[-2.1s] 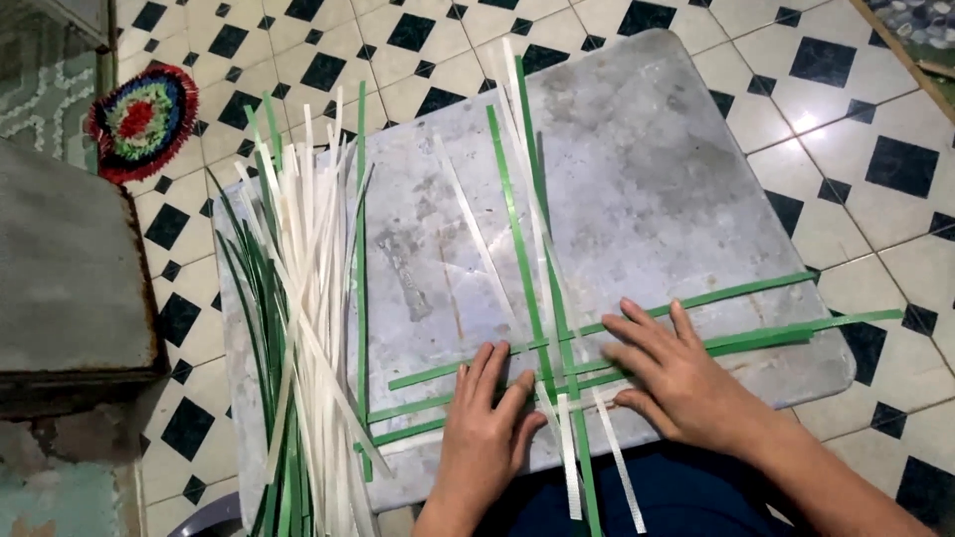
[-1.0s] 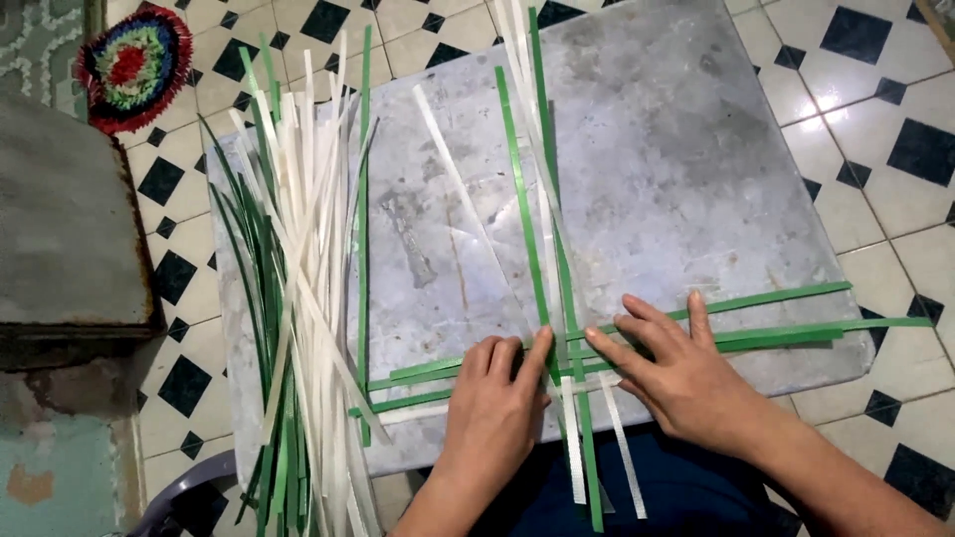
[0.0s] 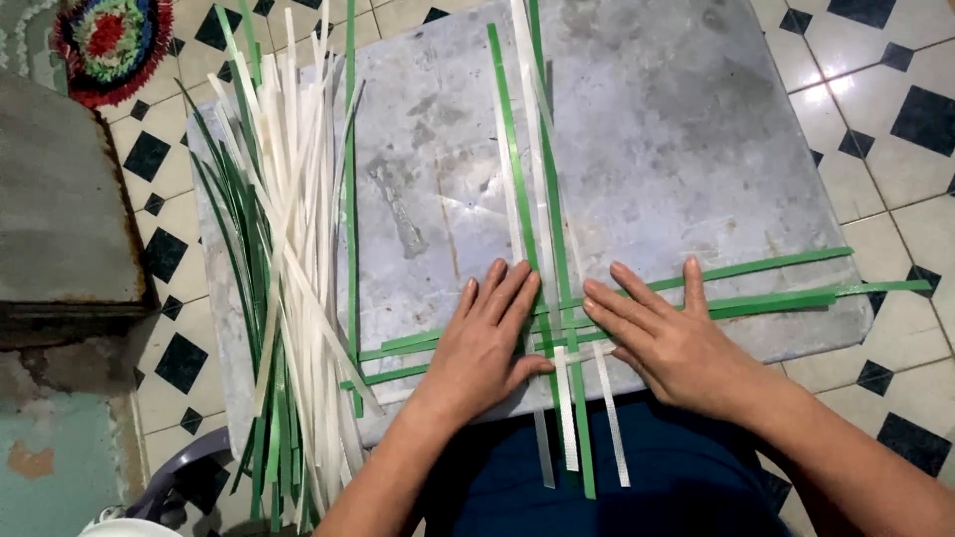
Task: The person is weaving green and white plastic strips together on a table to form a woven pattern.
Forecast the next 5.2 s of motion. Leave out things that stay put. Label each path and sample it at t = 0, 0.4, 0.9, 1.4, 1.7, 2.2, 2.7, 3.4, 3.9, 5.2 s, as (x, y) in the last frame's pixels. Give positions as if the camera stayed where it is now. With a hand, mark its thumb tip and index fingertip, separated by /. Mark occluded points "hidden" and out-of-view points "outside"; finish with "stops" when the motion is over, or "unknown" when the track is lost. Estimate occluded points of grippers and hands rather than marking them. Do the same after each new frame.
white plastic strip: (518, 261) (514, 249) (504, 240) (500, 230) (495, 232) (496, 225) (496, 234) (499, 241) stops
white plastic strip: (543, 224) (543, 224) (543, 224) (543, 224) (543, 224) (525, 211) (527, 217) (525, 214) (519, 217) (522, 222)
left hand: (553, 365)/(537, 275) (550, 365)/(533, 269) (553, 359)/(525, 261) (560, 344)/(535, 251) (559, 345)/(528, 248) (559, 347)/(541, 257) (582, 368)/(542, 257) (582, 371)/(559, 258) (583, 373)/(556, 252) (583, 373)/(572, 258)
right hand: (615, 352)/(585, 299) (616, 353)/(584, 299) (615, 355)/(584, 300) (613, 356)/(583, 301) (613, 357)/(584, 300) (614, 356)/(582, 301) (613, 355)/(582, 302) (609, 357)/(577, 300) (610, 356)/(578, 301) (526, 135)/(545, 123)

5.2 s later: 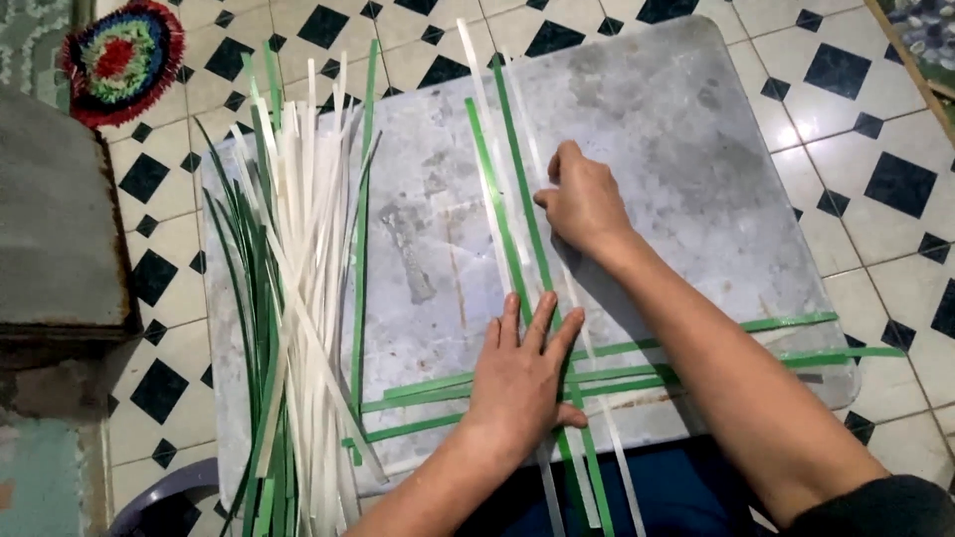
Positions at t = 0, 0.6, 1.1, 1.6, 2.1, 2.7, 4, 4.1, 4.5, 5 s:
white plastic strip: (506, 286) (506, 286) (506, 286) (506, 286) (506, 286) (506, 286) (518, 319) (518, 317) (513, 307) (515, 319)
left hand: (588, 424)/(580, 309) (587, 425)/(578, 310) (590, 421)/(586, 305) (531, 450)/(532, 337) (528, 439)/(529, 338) (522, 410)/(537, 374) (628, 447)/(601, 347) (629, 447)/(603, 348) (631, 443)/(601, 338) (640, 461)/(602, 337)
right hand: (538, 191)/(557, 181) (622, 386)/(611, 344) (623, 385)/(614, 353) (625, 385)/(614, 354) (623, 385)/(611, 353) (618, 406)/(610, 348) (617, 404)/(613, 341) (616, 405)/(611, 341) (615, 403)/(607, 342) (643, 407)/(633, 349)

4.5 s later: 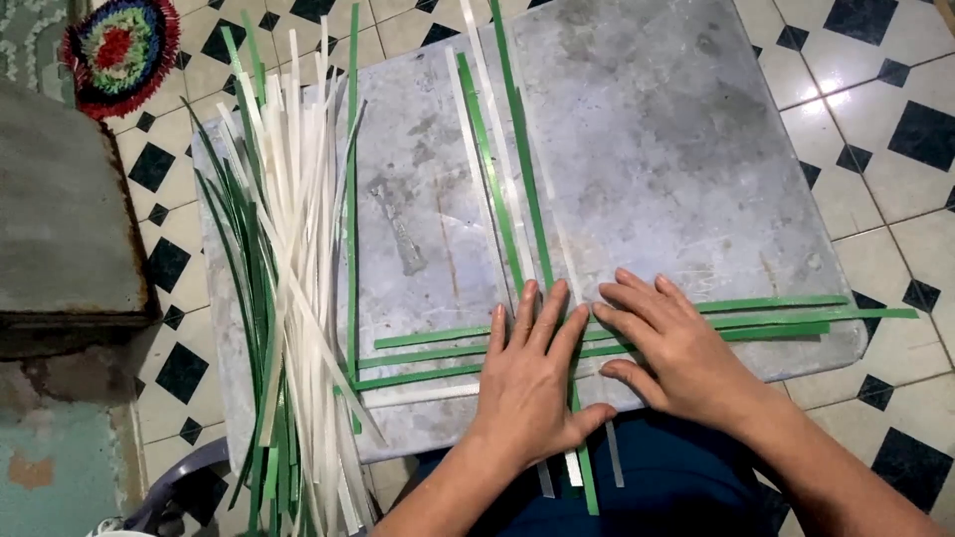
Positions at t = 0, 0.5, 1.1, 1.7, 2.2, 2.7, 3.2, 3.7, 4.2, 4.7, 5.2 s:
green plastic strip: (542, 251) (544, 270) stops
green plastic strip: (600, 318) (599, 314) (599, 314) (599, 314) (599, 314) (609, 313) (610, 304) stops
white plastic strip: (301, 298) (301, 298) (310, 331) (306, 358) (285, 458) (411, 416) (416, 403) (475, 405) (490, 358) (302, 361) hidden
left hand: (617, 405)/(585, 302) (623, 422)/(584, 299) (289, 375)/(287, 377) (299, 382)/(313, 387) outside (479, 500)/(482, 504) (459, 456)/(458, 464) (598, 524)/(593, 526) (624, 513)/(603, 479) (305, 379)/(293, 369) (610, 417)/(572, 306)
right hand: (602, 367)/(593, 305) (626, 368)/(613, 310) (642, 342)/(567, 305) (641, 400)/(606, 346) (699, 390)/(680, 348) (629, 322)/(621, 299) (642, 313)/(623, 295) (629, 310)/(621, 294) (628, 306)/(623, 295) (624, 309)/(613, 291) (636, 295)/(628, 293)

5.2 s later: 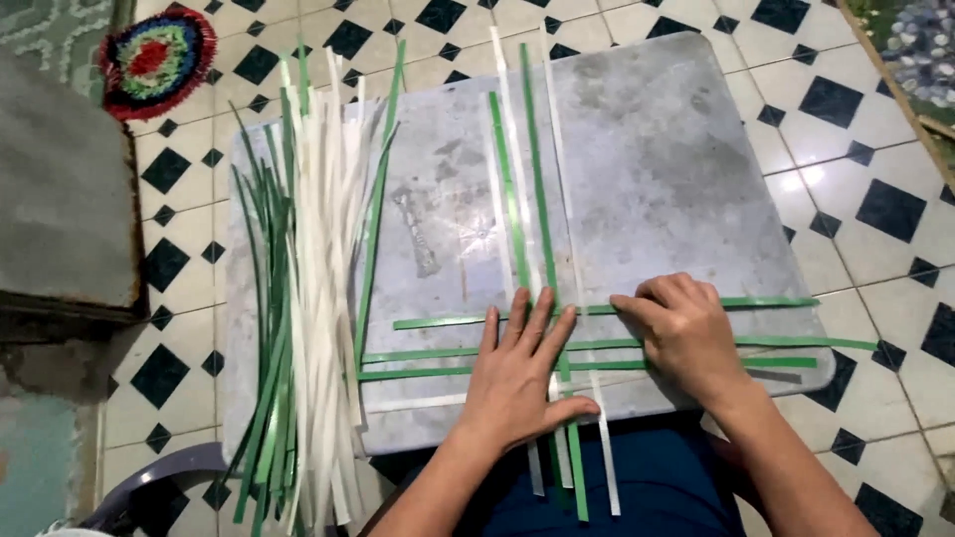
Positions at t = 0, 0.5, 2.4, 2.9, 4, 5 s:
green plastic strip: (604, 310) (739, 253) hidden (312, 331) (427, 199) (427, 199)
green plastic strip: (615, 343) (615, 343) hidden (324, 342) (389, 218) (389, 218)
left hand: (602, 414)/(572, 310) (601, 404)/(574, 307) (600, 420)/(547, 293) (369, 423)/(375, 384) (550, 423)/(516, 312) (558, 416)/(525, 303)
right hand: (629, 309)/(622, 307) (732, 265)/(728, 239) unknown

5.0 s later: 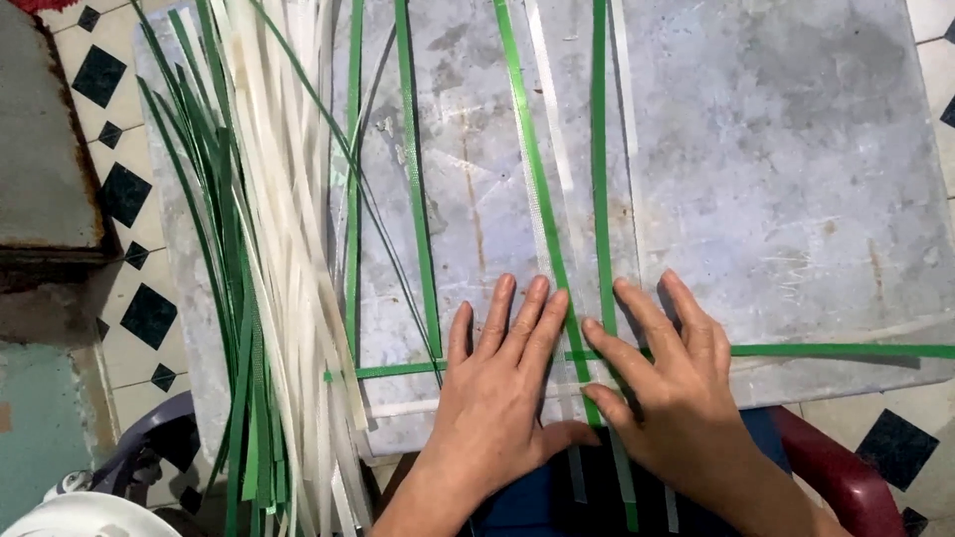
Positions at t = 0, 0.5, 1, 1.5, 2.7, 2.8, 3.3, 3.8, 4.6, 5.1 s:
green plastic strip: (551, 239) (547, 243) (547, 243) (547, 243) (545, 214) (549, 213) (554, 211) (553, 210) (557, 221) (557, 221)
white plastic strip: (571, 224) (571, 224) (571, 224) (571, 224) (564, 189) (562, 187) (567, 188) (569, 183) (571, 197) (567, 186)
green plastic strip: (603, 251) (604, 255) (604, 255) (604, 255) (581, 201) (580, 194) (583, 195) (581, 190) (572, 200) (546, 190)
white plastic strip: (639, 251) (639, 251) (635, 262) (633, 272) (636, 217) (635, 216) (646, 212) (647, 207) (640, 204) (631, 193)
left hand: (601, 435)/(561, 296) (613, 430)/(576, 298) (606, 436)/(577, 296) (610, 439)/(576, 305) (611, 413)/(558, 263) (612, 414)/(557, 263) (612, 414)/(555, 263) (611, 423)/(556, 262) (602, 398)/(570, 265) (604, 407)/(569, 263)
right hand: (590, 389)/(584, 331) (585, 389)/(593, 340) outside/(638, 518) outside (612, 441)/(615, 461) (609, 440)/(607, 452) (600, 439)/(599, 448) (588, 447)/(589, 466) (618, 425)/(631, 456) (609, 434)/(623, 452)

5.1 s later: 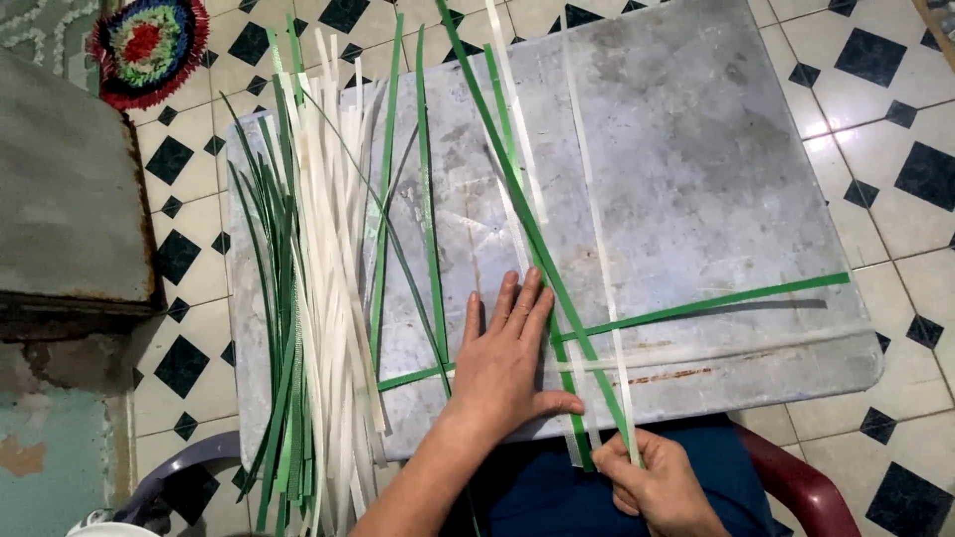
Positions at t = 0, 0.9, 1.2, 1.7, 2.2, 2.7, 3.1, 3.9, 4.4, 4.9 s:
green plastic strip: (534, 239) (550, 232) (545, 229) (563, 237) (546, 238) (548, 243) (548, 243) (548, 243) (551, 249) (555, 242)
white plastic strip: (598, 239) (601, 239) (602, 239) (603, 242) (603, 244) (598, 247) (585, 257) (558, 253) (563, 260) (567, 254)
left hand: (585, 413)/(548, 288) (587, 413)/(564, 290) (589, 414)/(562, 290) (588, 414)/(561, 289) (590, 414)/(568, 292) (589, 414)/(570, 292) (590, 417)/(571, 292) (585, 419)/(575, 297) (594, 424)/(576, 298) (619, 402)/(580, 290)
right hand: (596, 448)/(609, 464) (590, 443)/(617, 457) (590, 443)/(619, 459) (622, 443)/(613, 468) (608, 440)/(625, 470) (598, 444)/(623, 430) (628, 435)/(626, 443) (607, 434)/(624, 443) (606, 453)/(606, 474) (634, 438)/(638, 437)

